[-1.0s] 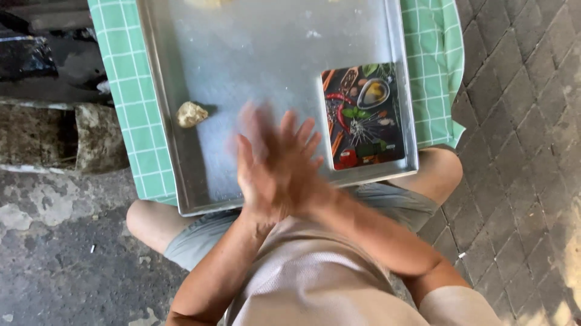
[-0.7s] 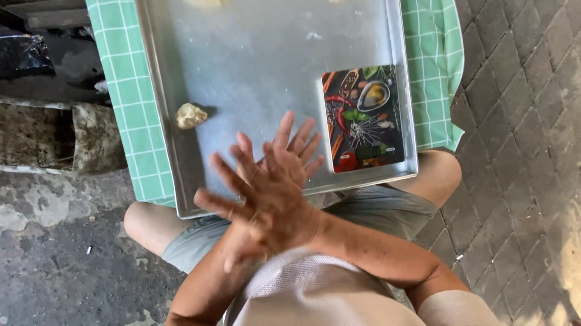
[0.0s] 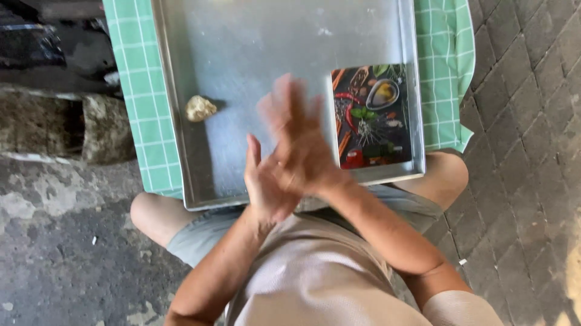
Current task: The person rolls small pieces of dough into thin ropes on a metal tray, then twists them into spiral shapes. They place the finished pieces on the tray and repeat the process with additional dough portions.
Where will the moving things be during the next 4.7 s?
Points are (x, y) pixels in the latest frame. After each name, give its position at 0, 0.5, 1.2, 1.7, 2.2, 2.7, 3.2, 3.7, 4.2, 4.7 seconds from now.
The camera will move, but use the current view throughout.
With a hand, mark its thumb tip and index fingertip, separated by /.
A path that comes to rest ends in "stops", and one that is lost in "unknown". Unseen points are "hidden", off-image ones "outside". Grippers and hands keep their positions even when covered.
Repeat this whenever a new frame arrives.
left hand: (246, 132)/(288, 105) (244, 165)/(270, 112) (243, 148)/(281, 108) (248, 128)/(292, 106) (232, 122)/(272, 100) (269, 147)/(269, 131) (276, 133)/(274, 129) (274, 130)/(273, 129) stops
right hand: (264, 167)/(269, 102) (273, 210)/(260, 124) (264, 142)/(283, 98) (248, 216)/(244, 136) (284, 144)/(286, 136) (291, 146)/(287, 131) (286, 132)/(288, 128) (282, 128)/(285, 127) (286, 127)/(288, 127) (290, 126)/(291, 127)

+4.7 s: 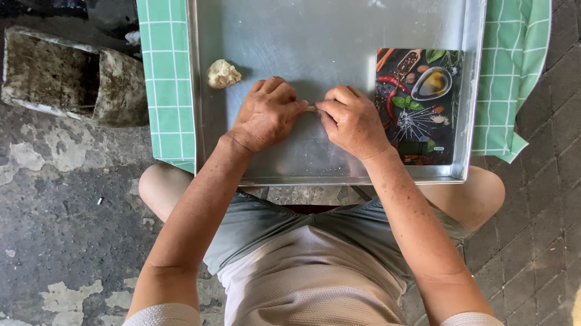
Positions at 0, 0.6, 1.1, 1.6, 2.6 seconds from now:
left hand: (302, 107)/(298, 110) (304, 105)/(299, 110) (306, 109)/(301, 107) (311, 109)/(305, 110) (310, 109)/(309, 106)

